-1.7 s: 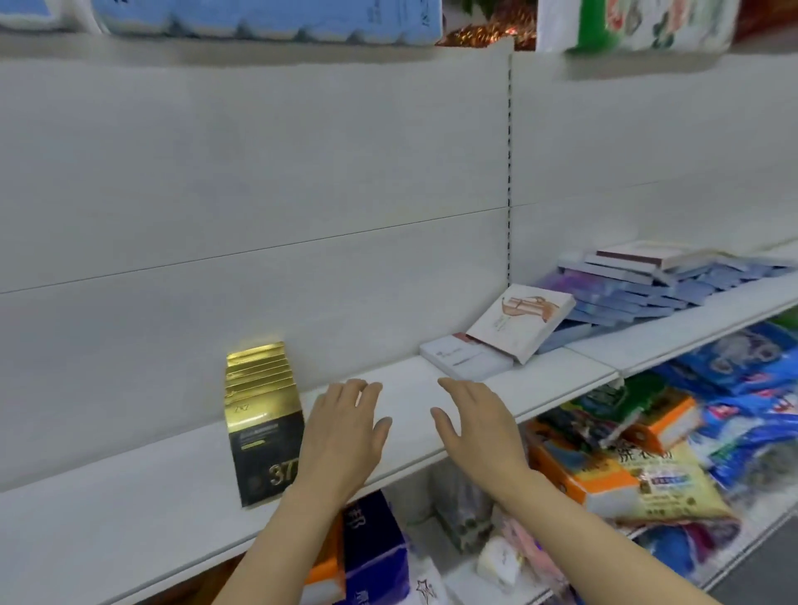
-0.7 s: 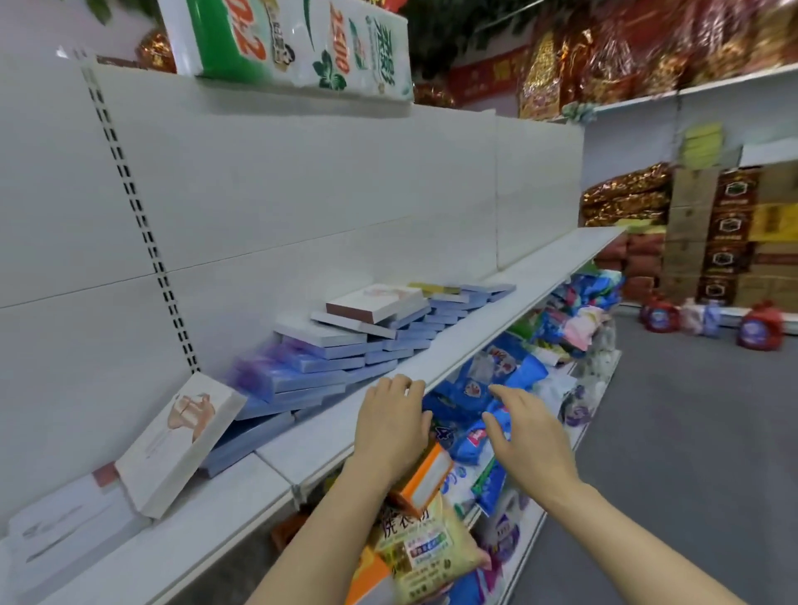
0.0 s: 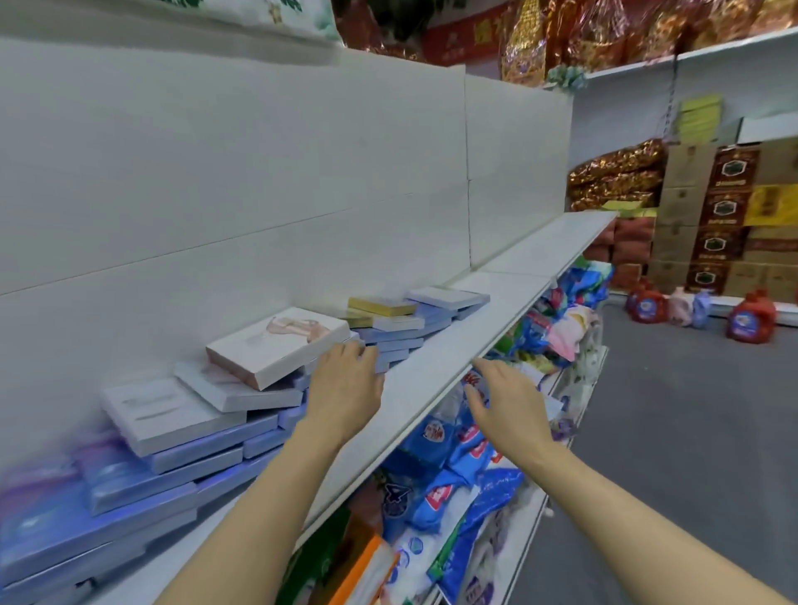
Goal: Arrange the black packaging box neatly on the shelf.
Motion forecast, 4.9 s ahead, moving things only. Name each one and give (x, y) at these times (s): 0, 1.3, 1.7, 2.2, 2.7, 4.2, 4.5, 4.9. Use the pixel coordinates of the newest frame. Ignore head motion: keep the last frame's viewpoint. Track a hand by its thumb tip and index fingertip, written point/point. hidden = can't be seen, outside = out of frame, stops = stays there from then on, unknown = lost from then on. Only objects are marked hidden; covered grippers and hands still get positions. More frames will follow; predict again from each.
black and gold 377 box: (353, 319) (355, 322) (353, 275) (357, 308) (236, 430) hidden hidden hidden
black and gold 377 box: (382, 306) (375, 308) (383, 289) (391, 294) (308, 366) hidden hidden hidden
left hand: (379, 369)/(374, 353) (341, 298)/(309, 277) (337, 272)/(325, 247) (341, 312)/(314, 292) (205, 444)/(143, 425) unknown
right hand: (467, 382)/(472, 357) (376, 304)/(388, 300) (397, 288)/(392, 274) (415, 289)/(408, 261) (347, 359)/(335, 312) unknown

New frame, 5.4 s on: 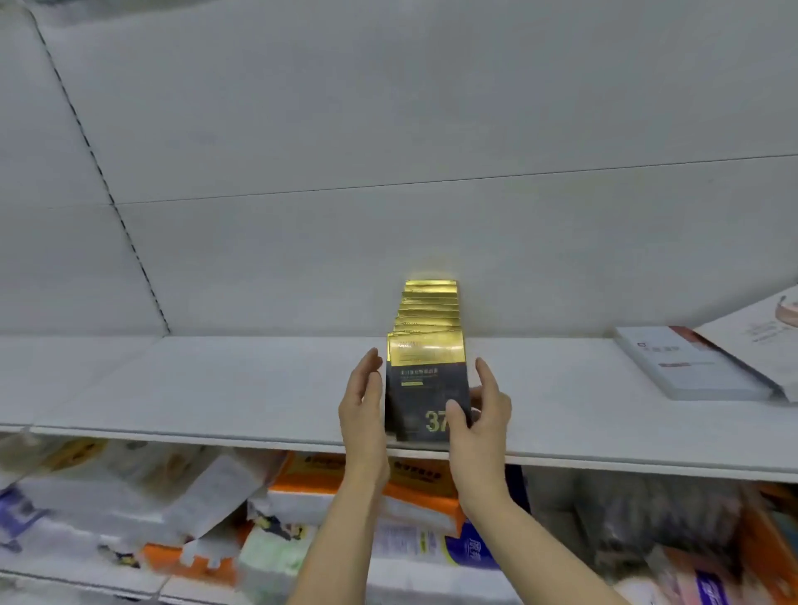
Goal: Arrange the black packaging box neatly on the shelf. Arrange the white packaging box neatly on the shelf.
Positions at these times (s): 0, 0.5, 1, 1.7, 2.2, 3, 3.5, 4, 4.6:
square white box with rose-gold bottle picture: (761, 339) (761, 339) (761, 339) (761, 339) (761, 339) (759, 332) outside outside outside
left hand: (380, 371)/(379, 347) (416, 414)/(401, 344) (419, 392)/(406, 330) (555, 391)/(552, 340) outside/(783, 356) (727, 335)/(716, 332) unknown
right hand: (450, 396)/(474, 353) (437, 388)/(435, 349) (439, 361)/(438, 334) (647, 398)/(671, 363) outside outside outside outside outside

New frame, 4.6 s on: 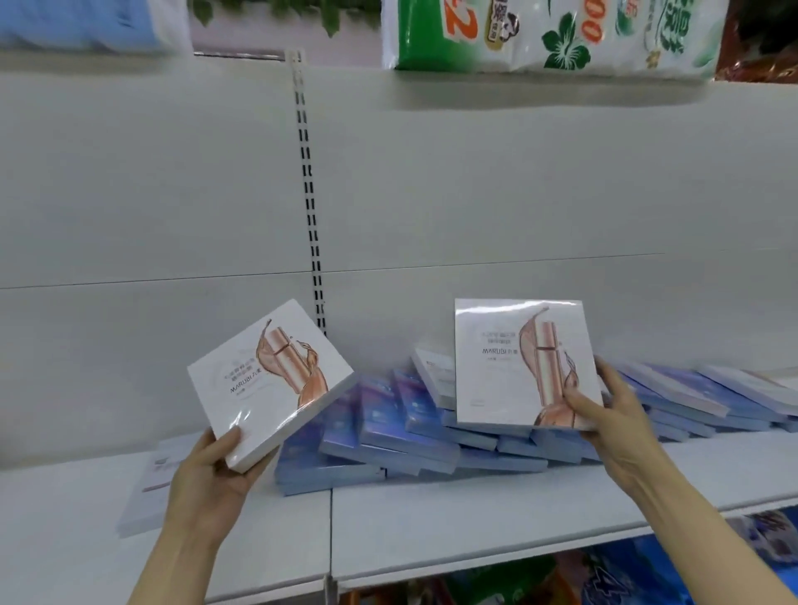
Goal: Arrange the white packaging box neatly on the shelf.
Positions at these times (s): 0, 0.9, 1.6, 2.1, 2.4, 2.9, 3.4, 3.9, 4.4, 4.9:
square white box with rose-gold bottle picture: (271, 382) (9, 450) (18, 417) outside stops
square white box with rose-gold bottle picture: (524, 363) (131, 426) (43, 453) (25, 454) (16, 448) (4, 449) outside stops
white box with red corner: (156, 486) (156, 486) (156, 486) (156, 486) (156, 486) (156, 486) (156, 486) (156, 486) (176, 473) (203, 438)
left hand: (244, 432)/(243, 408) outside outside (12, 489)/(7, 422) (9, 481)/outside outside (45, 488)/(50, 425) (142, 482)/(147, 433) (170, 462)/(162, 476) (171, 438)/(173, 447)
right hand: (557, 384)/(572, 353) (111, 473)/(211, 399) (55, 482)/(98, 428) (40, 467)/(74, 425) (52, 458)/(75, 423) (43, 457)/(67, 427) (83, 479)/(118, 431) (186, 496)/(204, 458) (188, 497)/(207, 498) (248, 456)/(268, 443)

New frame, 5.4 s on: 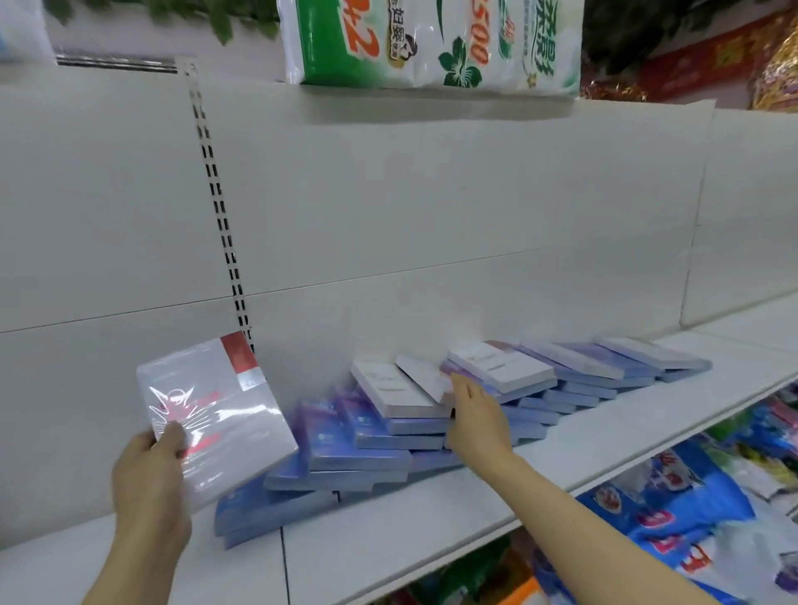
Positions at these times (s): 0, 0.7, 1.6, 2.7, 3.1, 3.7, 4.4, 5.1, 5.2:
white box with red corner: (216, 415) (258, 420) (143, 487) (41, 499) (53, 426) stops
white box with red corner: (426, 380) (463, 403) (330, 439) (89, 505) (31, 515) (30, 511) (23, 501) stops
left hand: (184, 432)/(190, 438) (235, 430)/(241, 428) (79, 511)/(33, 469) outside (13, 492)/outside (27, 555)/(6, 477) (53, 550)/(46, 479) (369, 437)/(355, 394) (381, 418)/(364, 391)
right hand: (459, 421)/(455, 377) (481, 400)/(491, 402) (363, 474)/(369, 416) (123, 544)/(143, 473) (90, 542)/(101, 478) (56, 528)/(79, 480) (136, 532)/(153, 486) (469, 495)/(477, 448) (501, 487)/(508, 442)

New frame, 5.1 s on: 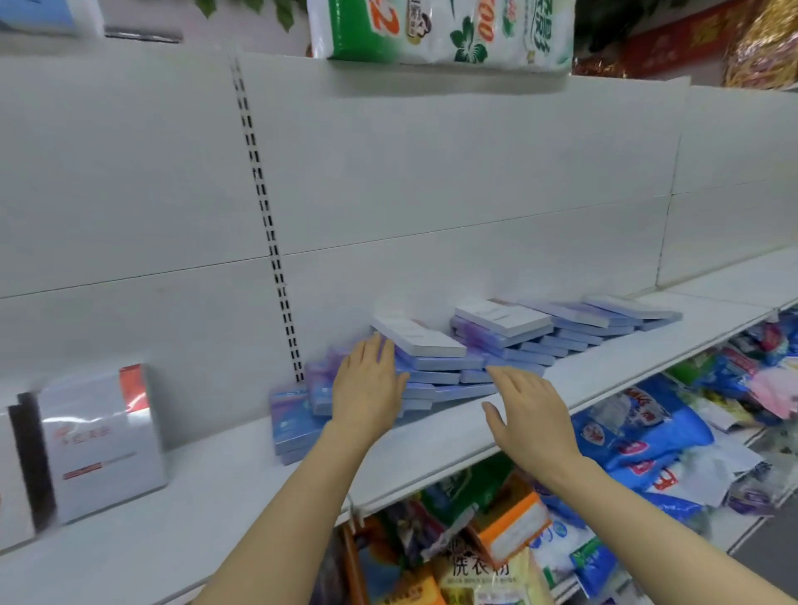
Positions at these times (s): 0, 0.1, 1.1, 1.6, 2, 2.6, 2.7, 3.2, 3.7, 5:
white box with red corner: (419, 336) (419, 336) (385, 328) (419, 326) (389, 338) (248, 409) (219, 428) (108, 488) (94, 451) (65, 393)
white box with red corner: (503, 317) (503, 317) (496, 316) (516, 326) (510, 328) (386, 378) (358, 391) (256, 431) (154, 459) (90, 464)
left hand: (404, 366)/(389, 334) (412, 353)/(394, 333) (375, 328)/(364, 325) (413, 335)/(397, 326) (381, 362)/(353, 325) (216, 436)/(181, 397) (182, 458)/(147, 419) (65, 520)/(20, 486) (56, 482)/(33, 439) (201, 460)/(192, 409)
right hand: (488, 409)/(494, 371) (513, 404)/(519, 368) (489, 311)/(511, 303) (515, 331)/(529, 324) (528, 339)/(530, 305) (407, 397)/(420, 346) (381, 408)/(393, 355) (283, 440)/(294, 384) (185, 472)/(204, 414) (259, 448)/(269, 415)

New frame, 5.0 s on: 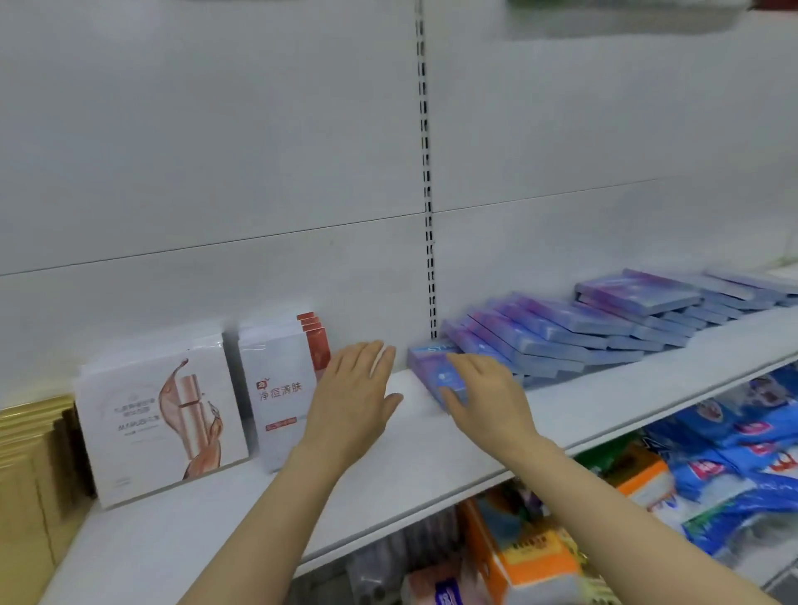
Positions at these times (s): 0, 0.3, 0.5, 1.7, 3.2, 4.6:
white box with red corner: (717, 287) (717, 287) (717, 287) (707, 282) (737, 247) (696, 358)
white box with red corner: (754, 281) (754, 281) (754, 281) (754, 281) (770, 279) (743, 328)
left hand: (393, 402)/(383, 355) (501, 380)/(491, 339) (581, 377)/(569, 335) (719, 272)/(678, 274) (731, 253)/(710, 229) (697, 376)/(654, 347)
right hand: (445, 395)/(452, 366) (565, 375)/(573, 343) (662, 364)/(669, 335) outside (794, 277)/(786, 269) (792, 342)/(777, 300)

